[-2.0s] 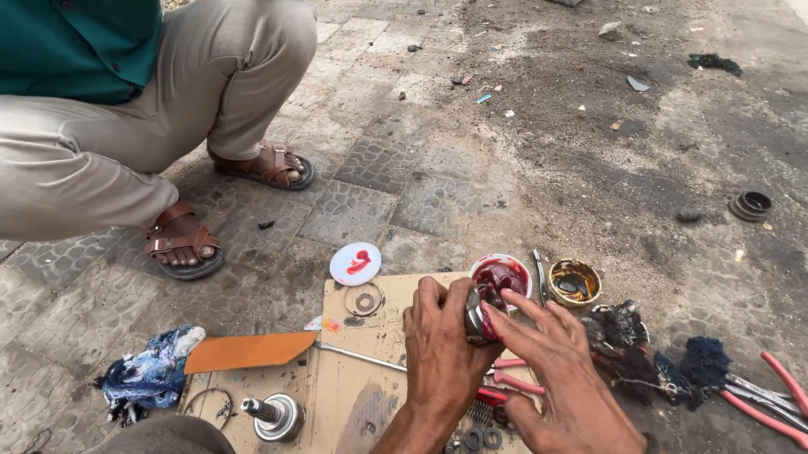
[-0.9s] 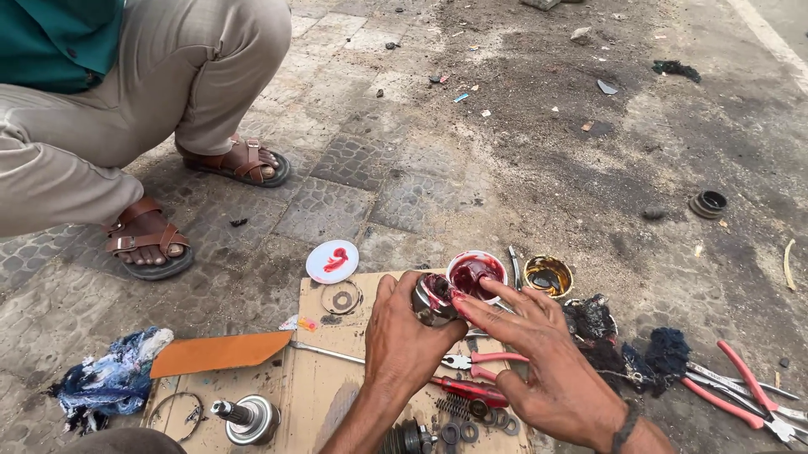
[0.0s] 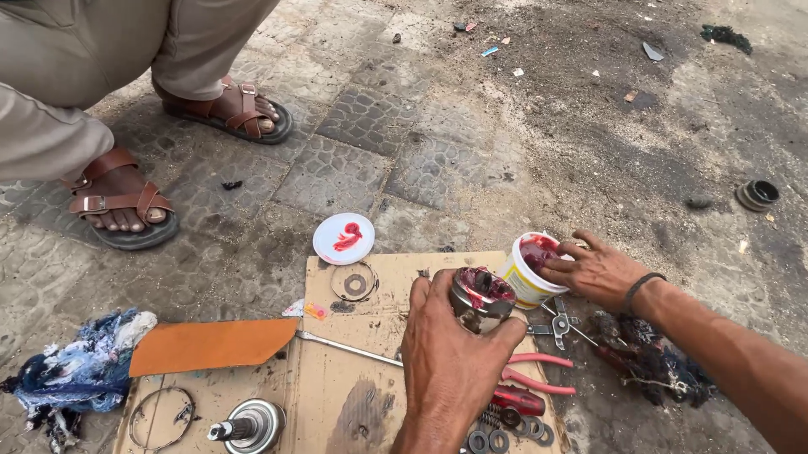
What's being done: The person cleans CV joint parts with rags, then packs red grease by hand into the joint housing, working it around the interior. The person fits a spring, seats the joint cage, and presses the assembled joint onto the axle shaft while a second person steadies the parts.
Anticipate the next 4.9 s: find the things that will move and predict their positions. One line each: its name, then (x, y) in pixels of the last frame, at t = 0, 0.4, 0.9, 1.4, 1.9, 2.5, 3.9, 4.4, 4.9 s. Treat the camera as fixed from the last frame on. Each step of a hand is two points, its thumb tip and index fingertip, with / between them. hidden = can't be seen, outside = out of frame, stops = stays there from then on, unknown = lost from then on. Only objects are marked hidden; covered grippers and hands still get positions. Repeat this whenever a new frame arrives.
metal CV joint housing: (481, 300) (487, 304) (494, 303) (503, 306) (530, 320) (523, 322) (500, 319) (505, 318) (510, 316)
left hand: (521, 322)/(470, 286) (523, 330)/(477, 290) (526, 330)/(481, 293) (535, 339)/(483, 284) (554, 366)/(524, 307) (555, 366)/(526, 299) (521, 354)/(479, 287) (539, 347)/(489, 289) (526, 347)/(493, 278)
right hand: (568, 280)/(537, 266) (563, 289)/(533, 250) (534, 287)/(530, 273) (583, 295)/(554, 241) (612, 388)/(566, 295) (615, 399)/(557, 295) (599, 438)/(556, 292) (584, 426)/(546, 314) (567, 445)/(543, 325)

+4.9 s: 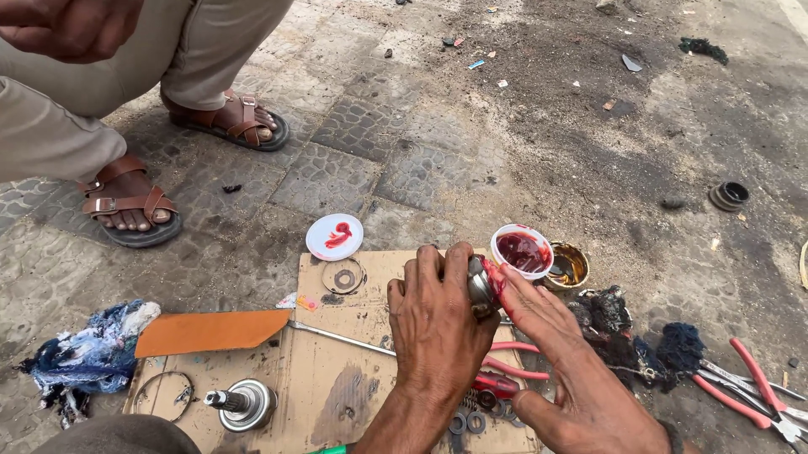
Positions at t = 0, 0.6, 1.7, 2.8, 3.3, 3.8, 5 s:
metal CV joint housing: (481, 286) (466, 288) (500, 290) (479, 280) (446, 264) (471, 275) (481, 278)
left hand: (496, 313)/(465, 253) (489, 307)/(450, 258) (527, 319)/(479, 265) (495, 311)/(465, 249) (480, 278)/(437, 247) (493, 293)/(452, 255) (513, 306)/(486, 256)
right hand: (530, 395)/(507, 290) (533, 388)/(501, 284) (581, 372)/(530, 259) (571, 391)/(519, 274) (597, 313)/(554, 252) (520, 279)/(503, 264) (572, 331)/(509, 263)

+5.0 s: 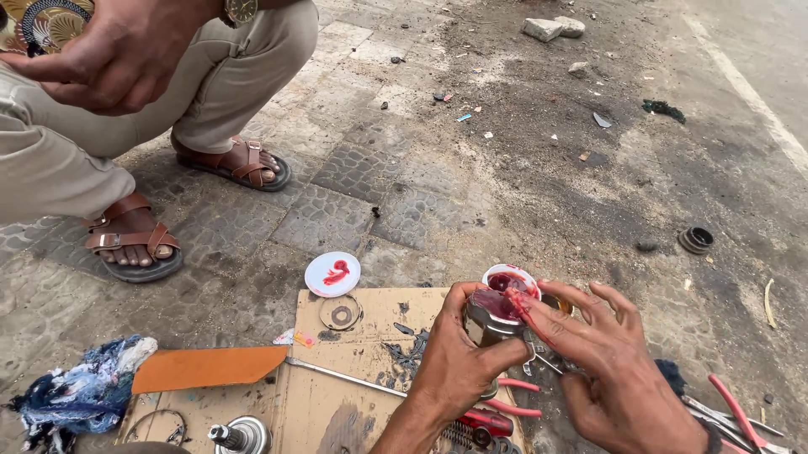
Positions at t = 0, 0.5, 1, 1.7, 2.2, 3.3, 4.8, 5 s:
metal CV joint housing: (494, 319) (509, 322) (497, 319) (504, 349) (487, 339) (506, 330) (487, 320) (485, 322)
left hand: (526, 348)/(496, 297) (540, 357)/(507, 295) (516, 350)/(492, 298) (505, 367)/(509, 307) (485, 359)/(499, 291) (529, 363)/(478, 271) (516, 349)/(481, 276) (511, 346)/(483, 278)
right hand: (582, 373)/(522, 306) (575, 403)/(532, 305) (593, 398)/(540, 300) (590, 415)/(539, 300) (628, 393)/(568, 330) (556, 423)/(529, 310) (529, 414)/(509, 312) (533, 414)/(510, 312)

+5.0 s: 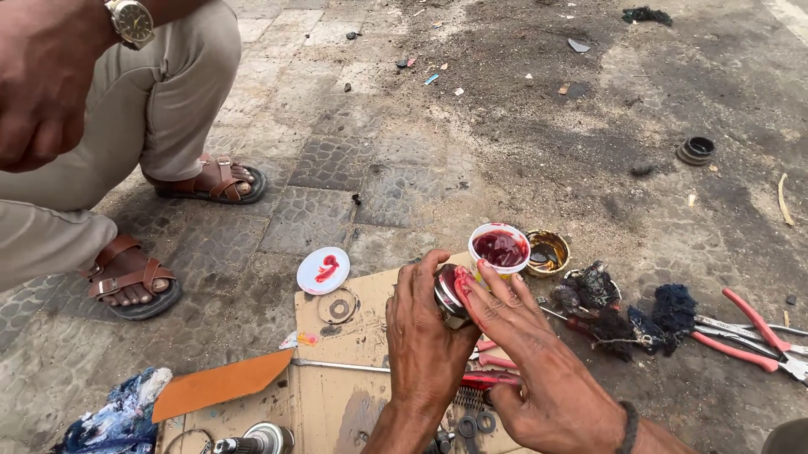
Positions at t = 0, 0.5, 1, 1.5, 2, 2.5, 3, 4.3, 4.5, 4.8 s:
metal CV joint housing: (452, 296) (432, 289) (449, 292) (464, 298) (434, 289) (458, 294) (446, 305) (451, 313) (440, 309) (417, 293)
left hand: (482, 315)/(442, 253) (462, 304)/(415, 247) (472, 316)/(429, 242) (495, 323)/(411, 233) (472, 311)/(388, 225) (485, 313)/(424, 214) (463, 319)/(406, 236) (461, 310)/(415, 261) (451, 302)/(410, 257) (430, 289)/(393, 242)
right hand: (509, 380)/(469, 283) (507, 358)/(474, 273) (481, 381)/(450, 275) (503, 368)/(479, 258) (520, 388)/(470, 291) (503, 397)/(477, 287) (498, 359)/(474, 253) (512, 359)/(466, 232) (506, 372)/(456, 262) (553, 342)/(488, 230)

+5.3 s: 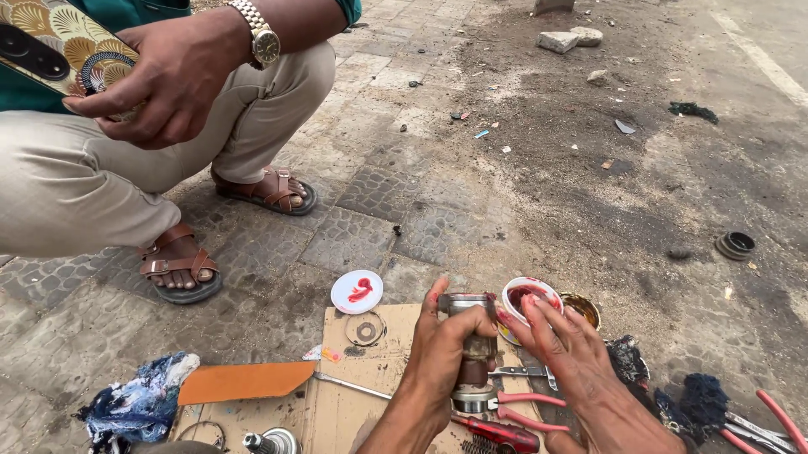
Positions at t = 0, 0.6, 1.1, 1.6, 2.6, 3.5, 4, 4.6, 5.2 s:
metal CV joint housing: (470, 338) (468, 358) (463, 352) (513, 352) (503, 355) (490, 347) (440, 348) (441, 354) (459, 395)
left hand: (488, 330)/(447, 290) (491, 346)/(448, 316) (489, 341)/(434, 301) (547, 369)/(464, 292) (516, 385)/(465, 283) (517, 376)/(476, 299) (456, 366)/(427, 332) (456, 372)/(412, 331) outside
right hand: (551, 420)/(524, 306) (539, 412)/(520, 380) (552, 421)/(515, 391) (543, 419)/(534, 301) (571, 417)/(566, 393) (546, 451)/(513, 338) (604, 430)/(571, 336) (598, 410)/(568, 328) (606, 395)/(586, 321)

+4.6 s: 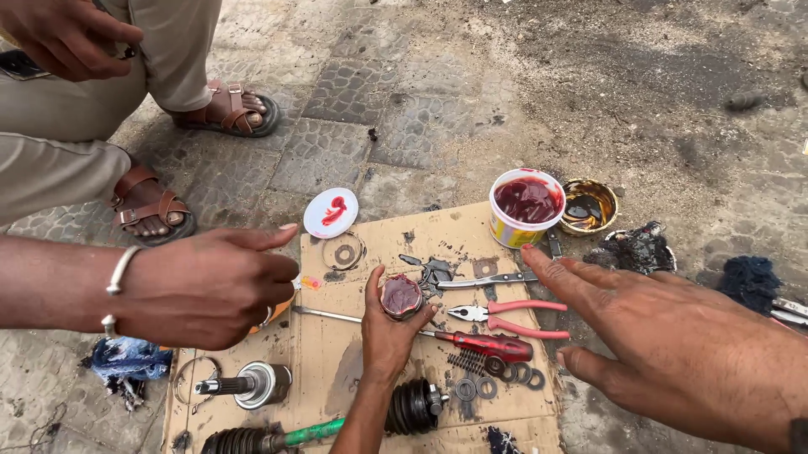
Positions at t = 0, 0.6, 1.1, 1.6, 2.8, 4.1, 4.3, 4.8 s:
metal CV joint housing: (400, 299) (414, 339) stops
small blue-grey rag: (502, 441) outside (562, 425) (575, 449) (532, 425) (533, 389) (524, 415) (503, 403)
left hand: (434, 309)/(386, 270) outside/(478, 447) (553, 389)/(537, 366) (546, 369)/(544, 360) (523, 344)/(532, 357) (504, 333)/(545, 331) (554, 357)/(539, 336) (509, 349)/(496, 316)
right hand: (571, 359)/(543, 258) (577, 344)/(564, 249) (607, 277)/(576, 263) (557, 384)/(544, 308) outside/(522, 342) (595, 373)/(582, 258) (560, 381)/(518, 296) outside/(526, 432)

